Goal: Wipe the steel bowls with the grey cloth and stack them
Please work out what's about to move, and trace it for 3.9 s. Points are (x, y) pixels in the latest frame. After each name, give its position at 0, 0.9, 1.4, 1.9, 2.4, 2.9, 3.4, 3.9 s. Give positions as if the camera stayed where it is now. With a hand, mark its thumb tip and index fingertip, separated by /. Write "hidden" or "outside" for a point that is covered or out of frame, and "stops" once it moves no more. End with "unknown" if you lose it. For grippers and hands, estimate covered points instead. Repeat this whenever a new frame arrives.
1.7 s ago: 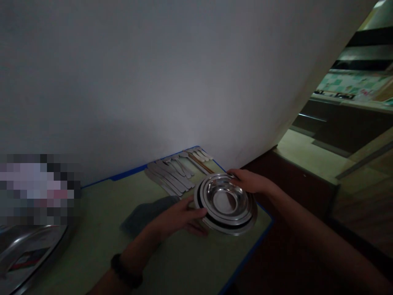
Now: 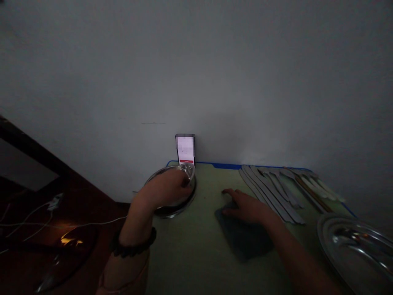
steel bowl with a sticker: (174, 190) (218, 180) (201, 182) (245, 221) (234, 202) (233, 204) (231, 199) (231, 199)
grey cloth: (244, 233) (244, 233) (254, 227) (311, 160) (235, 202) (230, 201) (234, 201) (227, 192)
left hand: (190, 189)/(186, 195) (200, 166)/(201, 154) (196, 164)/(197, 162) (240, 194)/(242, 186) (216, 191)/(219, 183) (216, 192)/(213, 182) (212, 190)/(209, 181) (223, 200)/(213, 185)
right hand: (225, 212)/(223, 193) (258, 162)/(237, 164) (246, 213)/(241, 206) (313, 148)/(335, 149) (238, 198)/(235, 196) (234, 209)/(227, 207) (245, 200)/(237, 198) (222, 189)/(227, 181)

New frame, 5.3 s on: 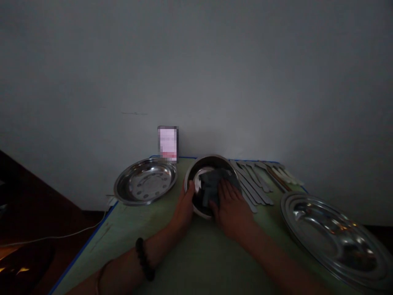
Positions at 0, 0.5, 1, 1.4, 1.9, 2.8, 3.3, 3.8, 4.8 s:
steel bowl with a sticker: (211, 185) (212, 186) (220, 192) (220, 196) (208, 181) (215, 163) (211, 121) (220, 162) (216, 152)
grey cloth: (215, 187) (203, 187) (208, 168) (203, 170) (222, 159) (238, 140) (222, 150) (244, 136) (245, 144)
left hand: (193, 179)/(197, 176) (191, 176)/(196, 174) (193, 177)/(198, 172) (204, 184)/(205, 176) (195, 175)/(194, 168) (227, 151)/(233, 136) (205, 125)/(201, 117) (227, 144)/(231, 128) (218, 135)/(214, 122)
right hand: (210, 200)/(217, 183) (196, 195)/(190, 184) (199, 188)/(198, 167) (203, 178)/(198, 165) (218, 165)/(223, 163) (244, 141)/(245, 130) (220, 141)/(218, 139) (237, 140)/(246, 140) (236, 139)/(238, 139)

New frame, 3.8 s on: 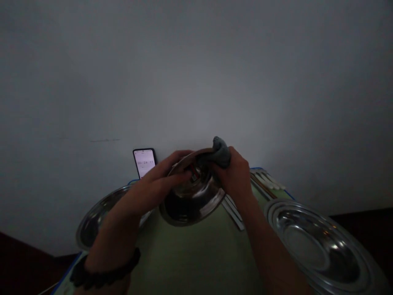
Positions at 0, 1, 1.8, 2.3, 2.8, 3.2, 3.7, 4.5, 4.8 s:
steel bowl with a sticker: (193, 188) (191, 175) (190, 177) (187, 177) (168, 174) (184, 197) (186, 167) (189, 172) (199, 174)
grey cloth: (217, 154) (221, 161) (225, 152) (209, 174) (198, 172) (203, 169) (203, 170) (201, 168) (213, 170)
left hand: (192, 172)/(196, 152) (185, 161)/(182, 146) (185, 174)/(188, 154) (186, 174)/(188, 150) (142, 146)/(157, 140) (198, 187)/(201, 173) (172, 147)/(178, 146) (179, 152)/(178, 148) (191, 157)/(191, 150)
right hand: (210, 159)/(220, 158) (210, 158)/(214, 156) (210, 160)/(220, 154) (205, 164)/(203, 163) (186, 177)/(190, 169) (207, 173)/(208, 168) (195, 175)/(212, 161) (199, 185)/(194, 178) (198, 175)/(194, 165)

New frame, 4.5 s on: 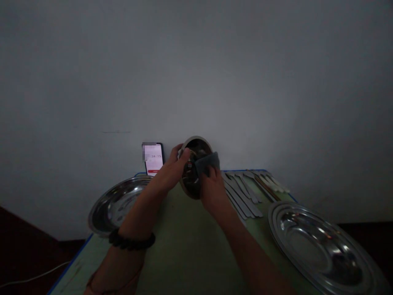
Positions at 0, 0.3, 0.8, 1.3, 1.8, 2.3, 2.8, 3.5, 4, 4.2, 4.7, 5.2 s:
steel bowl with a sticker: (196, 167) (207, 170) (209, 171) (211, 173) (219, 177) (215, 169) (212, 173) (232, 163) (200, 149) (187, 144) (210, 168) (189, 147)
grey cloth: (208, 165) (219, 167) (216, 168) (203, 187) (235, 166) (209, 193) (229, 154) (221, 155) (195, 158) (209, 148) (211, 162) (206, 161)
left hand: (190, 147)/(187, 143) (201, 152)/(200, 146) unknown
right hand: (204, 181)/(199, 173) (204, 170)/(201, 161) (198, 170)/(201, 165) (195, 175)/(190, 175) (220, 167)/(219, 162) (201, 188)/(197, 190) (217, 163)/(211, 152) (213, 151)/(217, 141) (188, 173)/(183, 165) (205, 166)/(204, 152) (191, 177)/(190, 153) (204, 169)/(205, 168)

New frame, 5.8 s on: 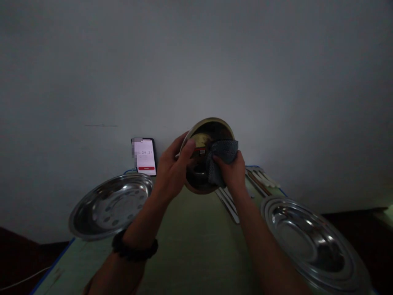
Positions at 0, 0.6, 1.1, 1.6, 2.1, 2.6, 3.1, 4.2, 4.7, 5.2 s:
steel bowl with a sticker: (208, 156) (193, 194) (188, 153) (186, 183) (187, 178) (180, 191) (189, 137) (191, 178) (189, 176) (186, 187)
grey cloth: (222, 158) (207, 161) (204, 165) (192, 165) (207, 167) (190, 157) (213, 153) (199, 164) (209, 164) (195, 164)
left hand: (193, 139)/(196, 133) (197, 161)/(206, 165) (173, 137)/(174, 137) (183, 173)/(191, 165) (179, 167)/(187, 157) (169, 171)/(177, 176) (172, 139)/(171, 124) (187, 171)/(190, 159) (179, 168)/(184, 159) (189, 172)/(191, 159)
right hand: (215, 156)/(226, 153) (199, 161)/(208, 152) (199, 160)/(201, 161) (200, 166)/(193, 163) (203, 167)/(206, 166) (193, 158)/(197, 150) (206, 150)/(208, 150) (209, 167)/(208, 164) (205, 166)/(211, 166) (203, 167)/(204, 164)

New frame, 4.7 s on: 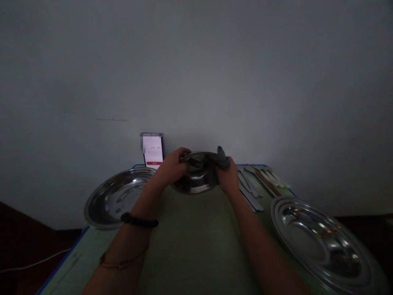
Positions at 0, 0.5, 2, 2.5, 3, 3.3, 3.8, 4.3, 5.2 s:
steel bowl with a sticker: (198, 172) (195, 182) (198, 173) (199, 172) (196, 162) (206, 169) (197, 178) (193, 175) (192, 180)
grey cloth: (218, 161) (204, 159) (222, 159) (208, 163) (225, 153) (230, 146) (215, 160) (215, 170) (210, 176)
left hand: (188, 163)/(193, 154) (199, 167)/(200, 154) (199, 163)/(198, 146) (201, 171)/(205, 154) (191, 152)/(192, 140) (205, 169)/(208, 145) (201, 168)/(206, 155) (193, 162)/(199, 153) (189, 163)/(196, 160)
right hand: (213, 162)/(219, 163) (212, 163)/(214, 160) (216, 163)/(223, 160) (213, 167)/(217, 163) (214, 154)/(220, 154) (227, 149)/(234, 147) (214, 164)/(220, 162) (209, 170)/(212, 165) (206, 174)/(212, 170)

